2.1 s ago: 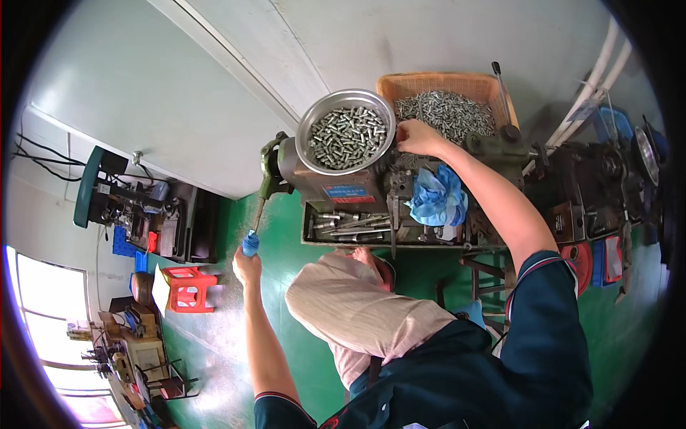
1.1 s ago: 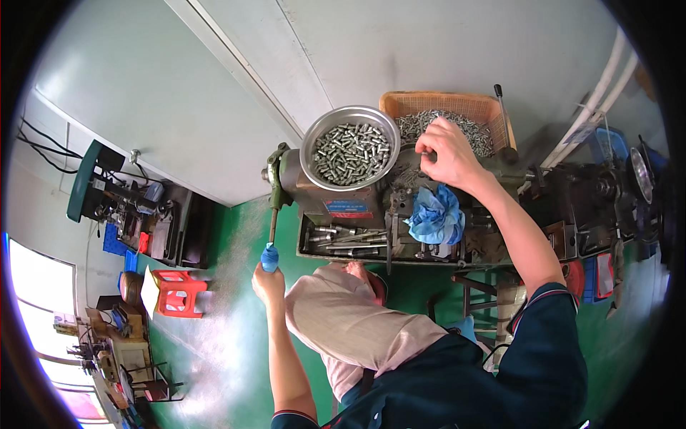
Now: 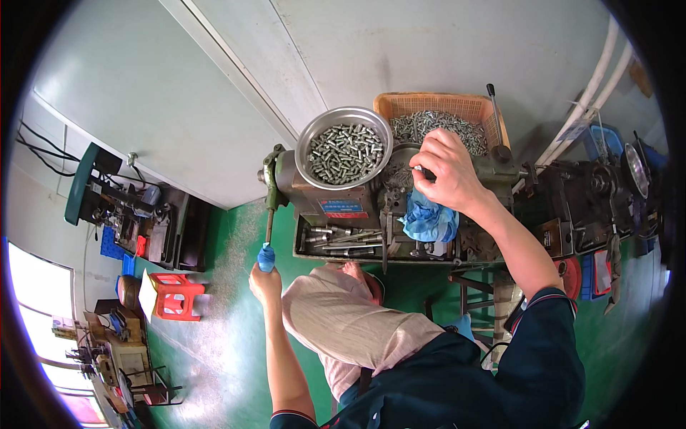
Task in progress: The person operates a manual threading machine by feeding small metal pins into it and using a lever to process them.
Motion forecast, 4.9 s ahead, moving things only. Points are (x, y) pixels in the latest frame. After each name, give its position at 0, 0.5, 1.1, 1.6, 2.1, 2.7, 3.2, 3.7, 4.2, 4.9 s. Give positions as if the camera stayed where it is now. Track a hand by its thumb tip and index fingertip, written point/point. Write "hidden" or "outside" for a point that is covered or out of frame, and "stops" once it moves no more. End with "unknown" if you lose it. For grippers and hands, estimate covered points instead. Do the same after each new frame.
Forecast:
lever with blue-wrapped handle: (266, 253) (266, 254) (267, 253) (268, 253) (268, 254) (266, 255) (263, 257) (264, 255) (244, 251) (242, 253)
metal lever with black grip: (495, 110) (495, 110) (495, 110) (495, 110) (495, 110) (495, 110) (495, 110) (495, 110) (495, 110) (536, 163)
right hand: (420, 170)/(422, 167) (419, 168)/(430, 161) (418, 168)/(434, 163) (385, 112)/(389, 108) (346, 128)/(347, 131) (409, 124)/(411, 121) (395, 172)/(395, 167) (391, 172)/(391, 168) (436, 121)/(435, 119) (540, 164)/(556, 171)

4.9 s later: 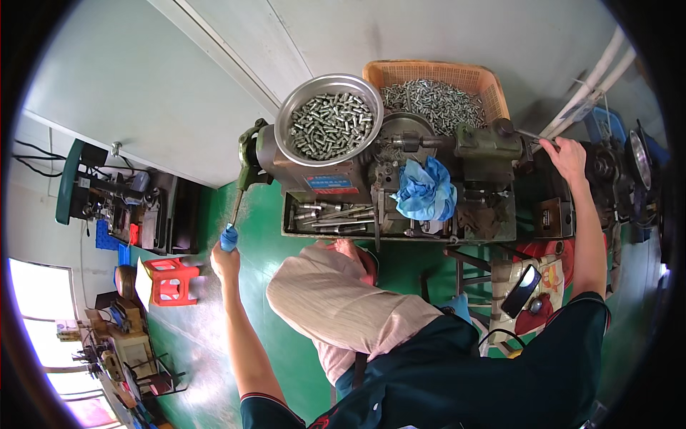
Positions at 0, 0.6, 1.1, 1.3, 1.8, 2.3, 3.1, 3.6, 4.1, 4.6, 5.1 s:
lever with blue-wrapped handle: (229, 235) (229, 234) (230, 233) (231, 233) (229, 235) (227, 236) (252, 236) stops
metal lever with black grip: (539, 139) (539, 142) (539, 142) (539, 142) (538, 143) (492, 80) stops
small metal pin: hidden hidden hidden hidden hidden hidden hidden (394, 158) (395, 158) (379, 260) (376, 317)
left hand: (231, 245)/(229, 245) (231, 245)/(229, 245) (231, 244)/(229, 244) (231, 241)/(228, 244) (231, 243)/(229, 243) (230, 243)/(227, 244) (257, 246)/(254, 250) (257, 244)/(254, 249) (258, 246)/(255, 248) (332, 269)/(318, 261) (378, 323)/(369, 318)
right hand: (543, 141)/(559, 150) (543, 144)/(560, 155) (543, 145)/(560, 155) (543, 145)/(560, 155) (541, 147)/(559, 156) (413, 122)/(414, 113) (392, 140)/(390, 135) (401, 160)/(400, 157) (402, 162)/(402, 158) (391, 256)/(389, 248) (382, 317)/(375, 315)

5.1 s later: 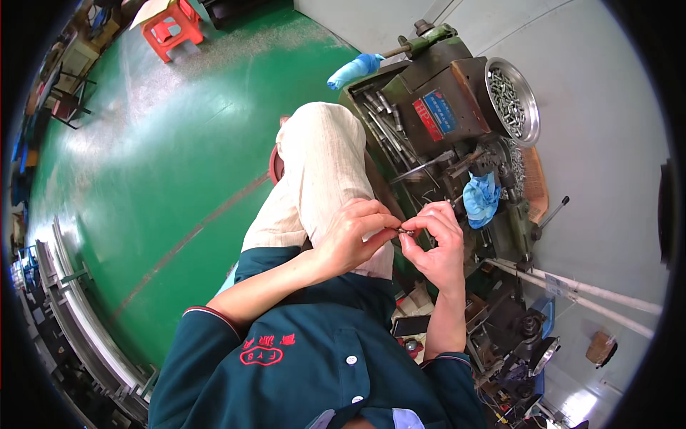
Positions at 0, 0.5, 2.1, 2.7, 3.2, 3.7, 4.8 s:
small metal pin: (402, 230) (401, 241) (400, 242) (401, 242) (400, 241) (398, 239) (392, 246)
small metal pin: hidden (411, 239) hidden (406, 242) (406, 241) hidden (584, 327)
left hand: (392, 235)/(397, 224) (397, 245)/(399, 237) (396, 247)/(404, 240) (397, 247)/(405, 240) (395, 246)/(403, 240) (394, 244)/(402, 238) (391, 251)/(396, 247)

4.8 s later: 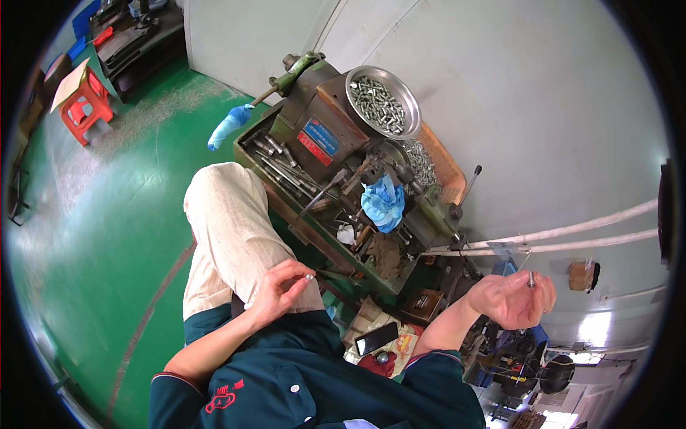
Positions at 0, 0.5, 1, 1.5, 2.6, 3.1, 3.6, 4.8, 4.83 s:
small metal pin: (309, 277) (310, 277) (318, 291) hidden hidden hidden hidden hidden hidden
left hand: (309, 281)/(313, 276) (309, 282)/(312, 277) (318, 297)/(320, 291) (293, 270)/(296, 262) (239, 130)/(220, 125) stops
right hand: (528, 266)/(538, 284) (408, 230)/(415, 223) (328, 299)/(323, 288) (380, 212)/(384, 209) (414, 137)/(416, 138) (392, 116)/(389, 117) (404, 112)/(407, 108) (378, 152)/(381, 150) (379, 152)/(381, 149)

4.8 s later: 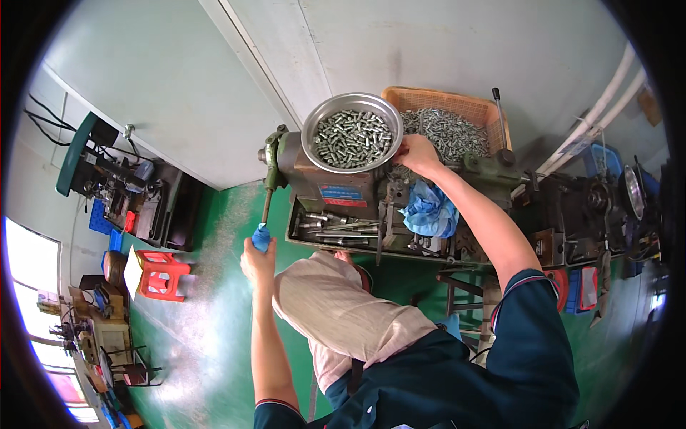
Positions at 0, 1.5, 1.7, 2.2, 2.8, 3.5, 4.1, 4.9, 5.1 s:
lever with blue-wrapped handle: (262, 235) (237, 232) (238, 231) (236, 233) (236, 232) (262, 236) stops
metal lever with black grip: (499, 115) (537, 173) (538, 173) (536, 172) (510, 119) stops
left hand: (271, 240)/(255, 245) (243, 235)/(234, 239) (243, 235)/(235, 238) (242, 235)/(233, 239) (242, 236)/(233, 239) (266, 244)/(257, 246) stops
right hand: (396, 160)/(396, 155) (541, 175)/(556, 187) (540, 176)/(556, 187) (539, 175)/(553, 181) (398, 162)/(397, 155) (401, 161)/(402, 156) (427, 156)/(429, 152) (426, 159)/(427, 155) (426, 160)/(426, 157)

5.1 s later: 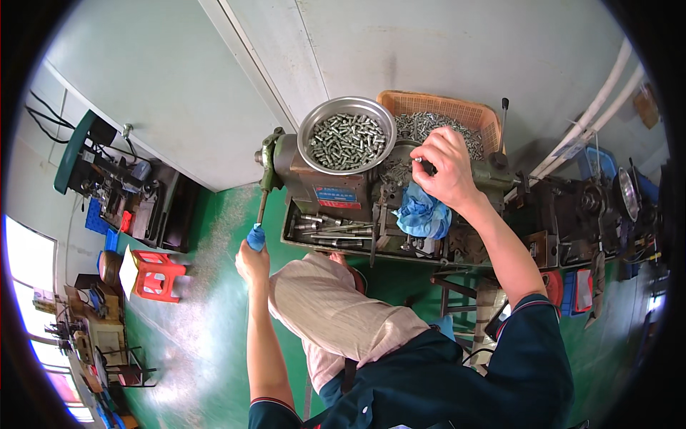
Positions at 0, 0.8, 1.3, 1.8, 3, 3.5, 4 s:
small metal pin: (418, 160) (374, 229) (382, 233) (382, 232) (386, 240) stops
right hand: (422, 161)/(422, 158) (381, 226)/(366, 217) (390, 231)/(374, 221) (392, 232)/(379, 229) (392, 235)/(381, 237) stops

